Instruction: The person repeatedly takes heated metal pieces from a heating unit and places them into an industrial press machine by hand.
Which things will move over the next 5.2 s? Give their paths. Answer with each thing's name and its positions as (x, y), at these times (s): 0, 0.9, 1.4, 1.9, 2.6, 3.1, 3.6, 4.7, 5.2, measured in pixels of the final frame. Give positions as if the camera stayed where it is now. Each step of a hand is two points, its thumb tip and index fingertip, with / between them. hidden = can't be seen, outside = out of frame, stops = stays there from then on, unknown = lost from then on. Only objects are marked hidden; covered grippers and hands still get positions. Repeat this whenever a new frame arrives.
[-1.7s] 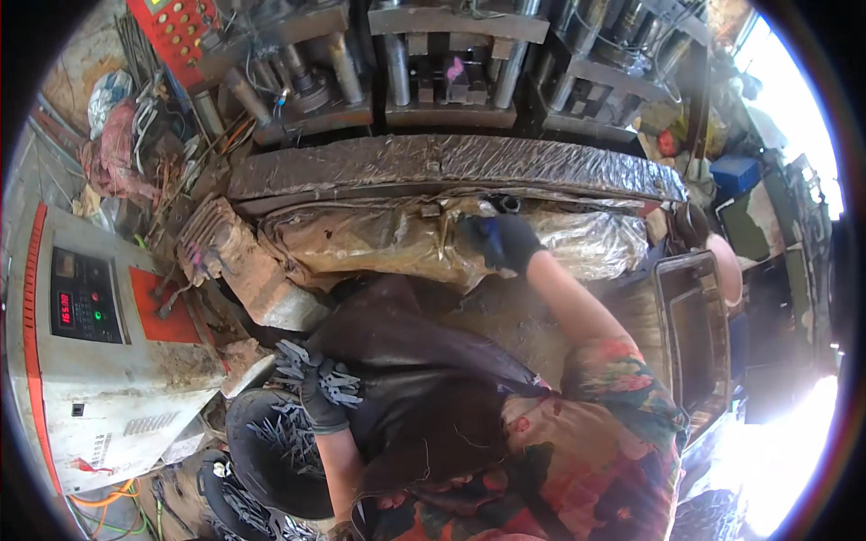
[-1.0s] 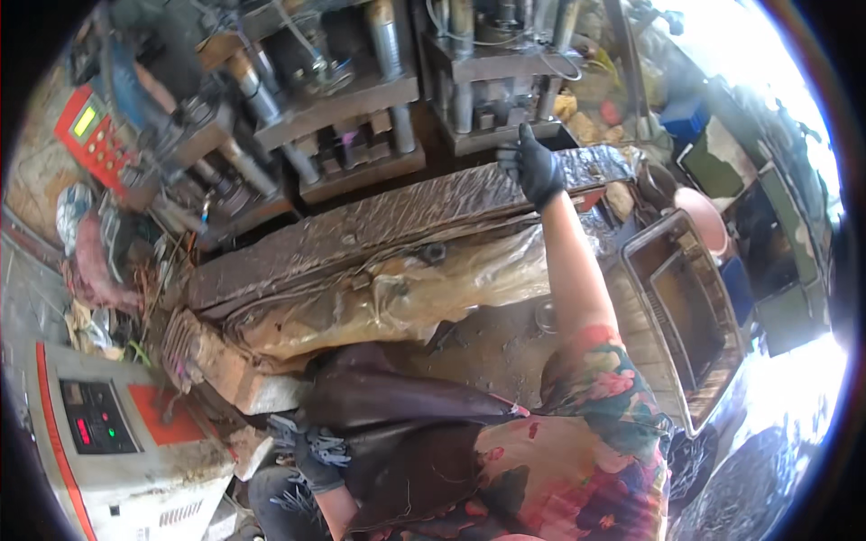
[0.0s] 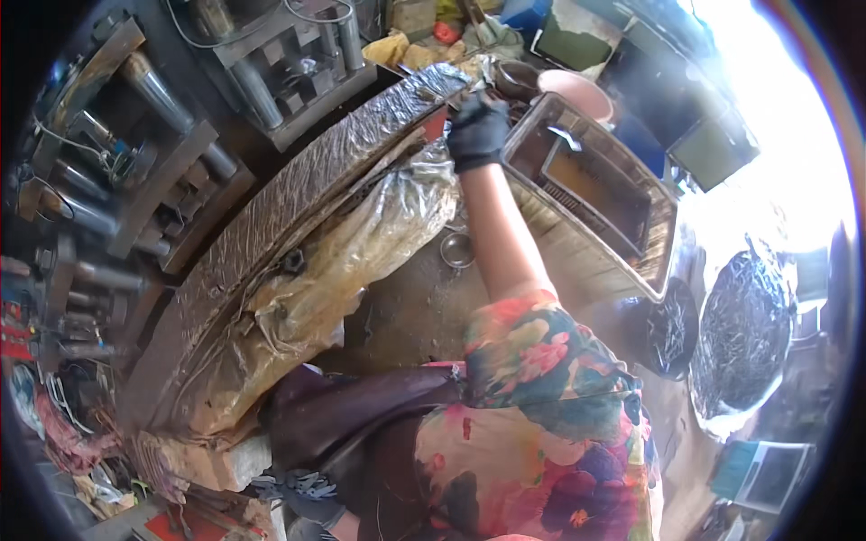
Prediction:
bunch of gray metal blanks: (300, 486) (294, 503) (299, 510) (299, 513) (299, 515) (309, 504) stops
flat metal plier blank: hidden (177, 493) (177, 493) (177, 493) (177, 493) (218, 480) (303, 88) (305, 80) (305, 80)
flat metal plier blank: hidden hidden (216, 497) (180, 484) (170, 486) stops
left hand: (281, 484)/(276, 471) (289, 504)/(264, 486) (292, 509)/(275, 498) (292, 514)/(276, 499) (295, 518)/(269, 504) (297, 495)/(302, 500) (290, 493)/(289, 488) (286, 494)/(288, 490) (291, 501)/(290, 497)
right hand: (482, 94)/(464, 97) (301, 477)/(294, 469) (248, 457)/(254, 460) (196, 453)/(208, 463) (187, 473)/(201, 493) (233, 448)/(236, 460) (314, 97)/(295, 117) (392, 135)/(392, 161) (393, 180)/(413, 194)

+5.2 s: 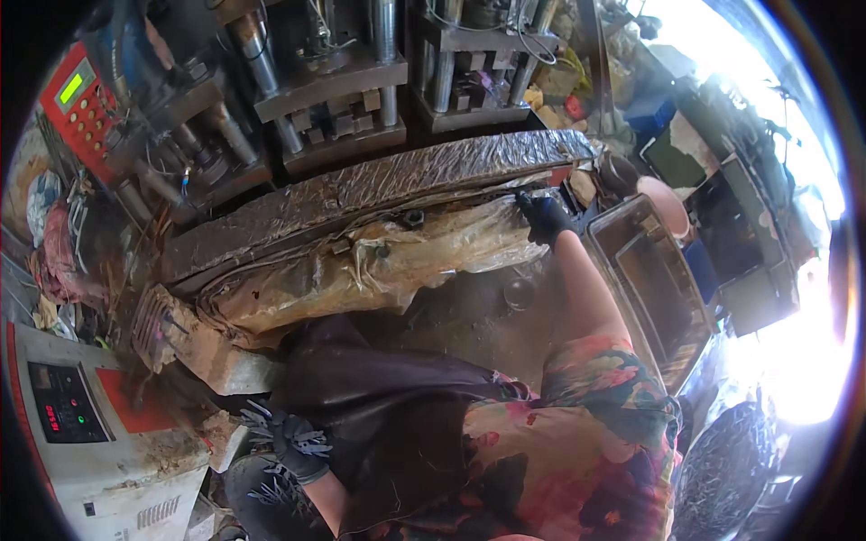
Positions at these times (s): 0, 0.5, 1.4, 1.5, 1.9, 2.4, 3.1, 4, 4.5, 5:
flat metal plier blank: (160, 352) (160, 352) (160, 352) (160, 352) (160, 352) (160, 352) (160, 352) (160, 352) (172, 352) (325, 112)
flat metal plier blank: hidden hidden hidden hidden hidden (256, 397) (233, 438) (165, 374) (155, 368) (155, 368)
left hand: (276, 425)/(276, 421) (279, 426)/(280, 419) (274, 419)/(275, 417) (278, 426)/(278, 418) (279, 425)/(262, 398) (285, 427)/(262, 405) (261, 428)/(256, 411) (275, 425)/(266, 413) (279, 427)/(272, 414) (270, 431)/(280, 437)
right hand: (519, 196)/(525, 216) (382, 138)/(373, 153) (552, 177)/(545, 175) (469, 181)/(459, 186) (309, 385)/(301, 386) (278, 335)/(282, 336) (287, 402)/(291, 408) (185, 356)/(187, 374) (197, 337)/(201, 358) (330, 125)/(312, 139)

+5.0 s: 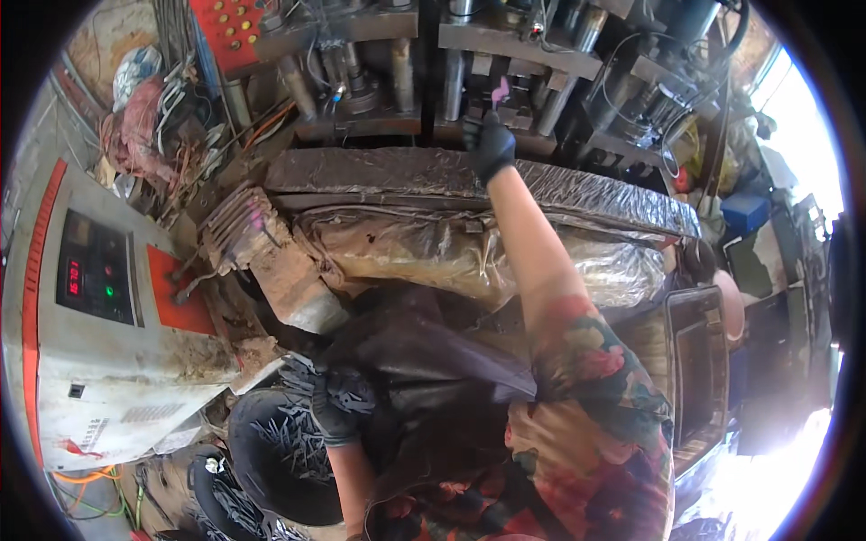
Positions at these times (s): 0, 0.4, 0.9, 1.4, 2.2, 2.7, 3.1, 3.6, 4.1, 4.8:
bunch of gray metal blanks: (330, 385) (327, 384) (329, 381) (329, 378) (328, 370) (348, 354) (357, 383) (330, 386) stops
flat metal plier blank: hidden hidden hidden hidden hidden hidden hidden (293, 272) (301, 289) (257, 257)
left hand: (318, 377)/(326, 386) (315, 377)/(320, 381) (316, 373)/(321, 372) (314, 368)/(324, 366) (316, 365)/(328, 362) (337, 350)/(334, 322) (362, 367)/(350, 347) (325, 377)/(326, 365) (328, 381)/(319, 364) (325, 380)/(330, 370)
right hand: (490, 110)/(469, 115) (496, 103)/(483, 104) (503, 253)/(506, 250) (605, 173)/(585, 178) (641, 143)/(632, 141) (484, 244)/(474, 254) (347, 347)/(367, 335) (343, 252)/(335, 258) (332, 289)/(327, 303) (279, 262)/(272, 278)

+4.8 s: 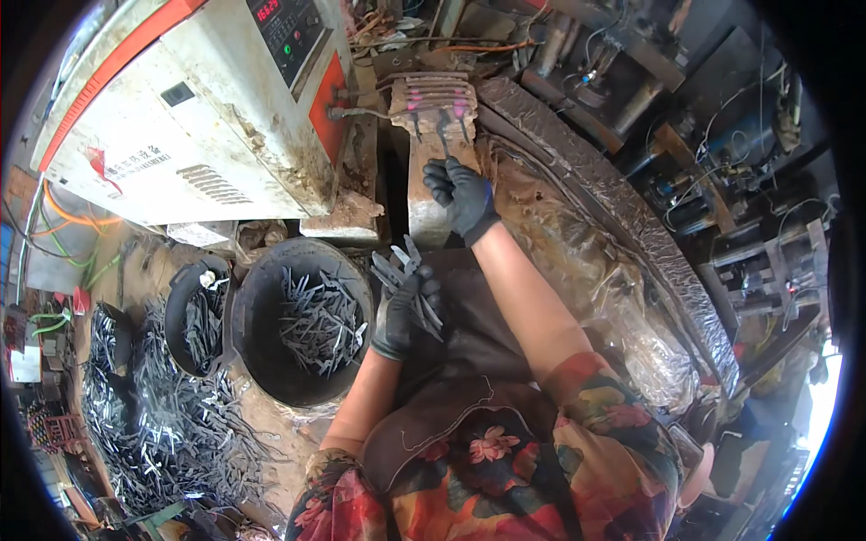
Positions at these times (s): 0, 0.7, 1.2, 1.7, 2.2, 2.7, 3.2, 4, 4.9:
bunch of gray metal blanks: (409, 284) (424, 279) (414, 285) (418, 281) (421, 281) (422, 275) (426, 272) (435, 276) (415, 276)
flat metal plier blank: (461, 119) (477, 124) (736, 277) (744, 283) (746, 288) (746, 288) hidden hidden hidden
flat metal plier blank: (442, 135) (438, 118) stops
left hand: (413, 275)/(423, 270) (423, 276)/(428, 269) (413, 271)/(415, 276) (420, 264)/(420, 272) (419, 257)/(422, 264) (420, 266)/(426, 265) (424, 265)/(433, 267) (443, 272)/(447, 249) (423, 265)/(418, 246)
right hand: (453, 154)/(435, 161) (485, 144)/(466, 153) (719, 283)/(706, 276) (738, 280)/(732, 276) (710, 361)/(693, 360) (688, 349)/(674, 361) (686, 224)/(675, 218) (593, 278)/(586, 268) (470, 166)/(460, 176)

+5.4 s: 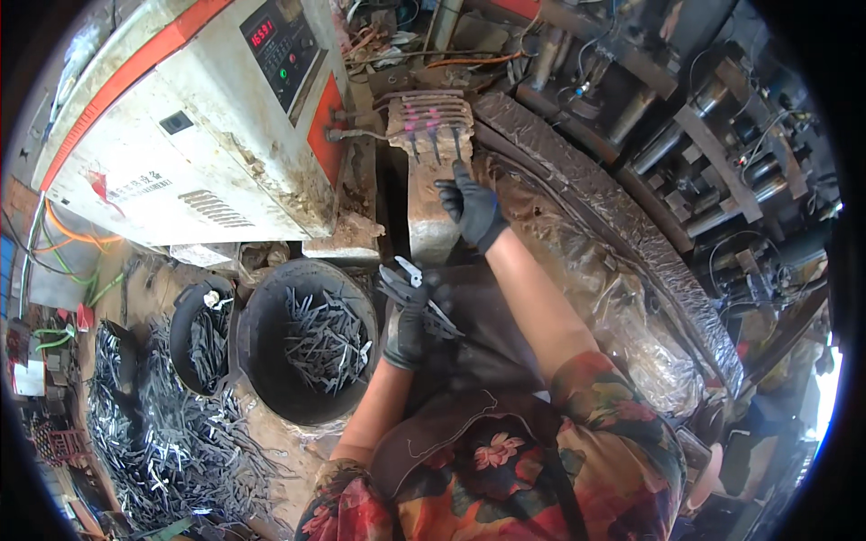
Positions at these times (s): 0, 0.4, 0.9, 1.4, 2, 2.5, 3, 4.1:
flat metal plier blank: (411, 135) (415, 144) (677, 189) (684, 184) (688, 189) (688, 189) hidden hidden
left hand: (430, 287)/(422, 266) (424, 292)/(424, 278) (429, 295)/(433, 292) (436, 290)/(434, 278) (426, 288)/(431, 286) (433, 285)/(439, 284) stops
right hand: (459, 162)/(442, 183) (434, 155)/(417, 162) (657, 197)/(642, 193) (671, 180)/(664, 175) (644, 275)/(632, 274) (651, 291)/(641, 291) (736, 295)/(730, 286) (686, 304)/(673, 298)

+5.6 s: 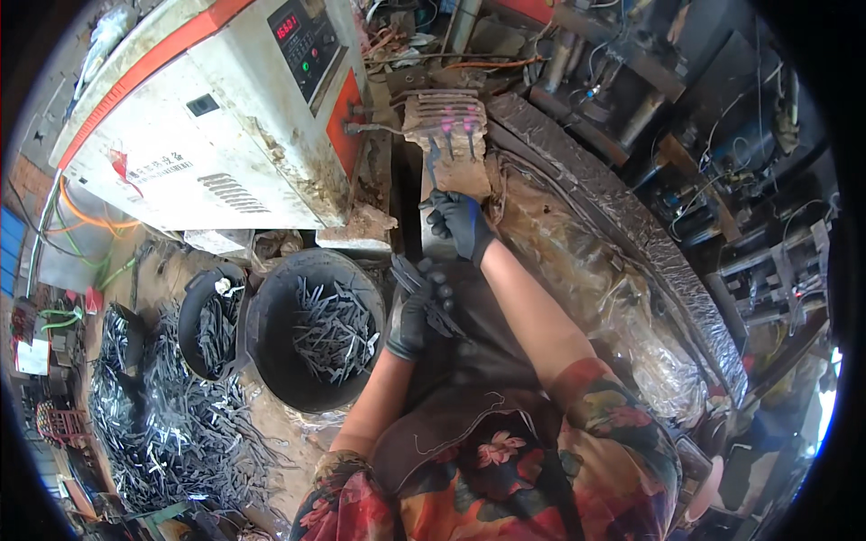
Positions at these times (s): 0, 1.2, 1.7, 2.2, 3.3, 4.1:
bunch of gray metal blanks: (424, 295) (425, 299) (420, 293) (421, 291) (430, 291) (446, 285)
flat metal plier blank: (449, 137) (631, 243) (747, 290) (743, 290) (761, 290) hidden
left hand: (430, 282)/(427, 263) (427, 283)/(432, 269) (425, 275)/(428, 258) (426, 273)/(433, 266) (432, 273)/(441, 273) (449, 277)/(463, 274)
right hand: (435, 197)/(427, 206) (605, 281)/(597, 281) (741, 290)/(733, 280) (743, 299)/(739, 290) (700, 293)/(686, 293) (708, 315)/(706, 308)

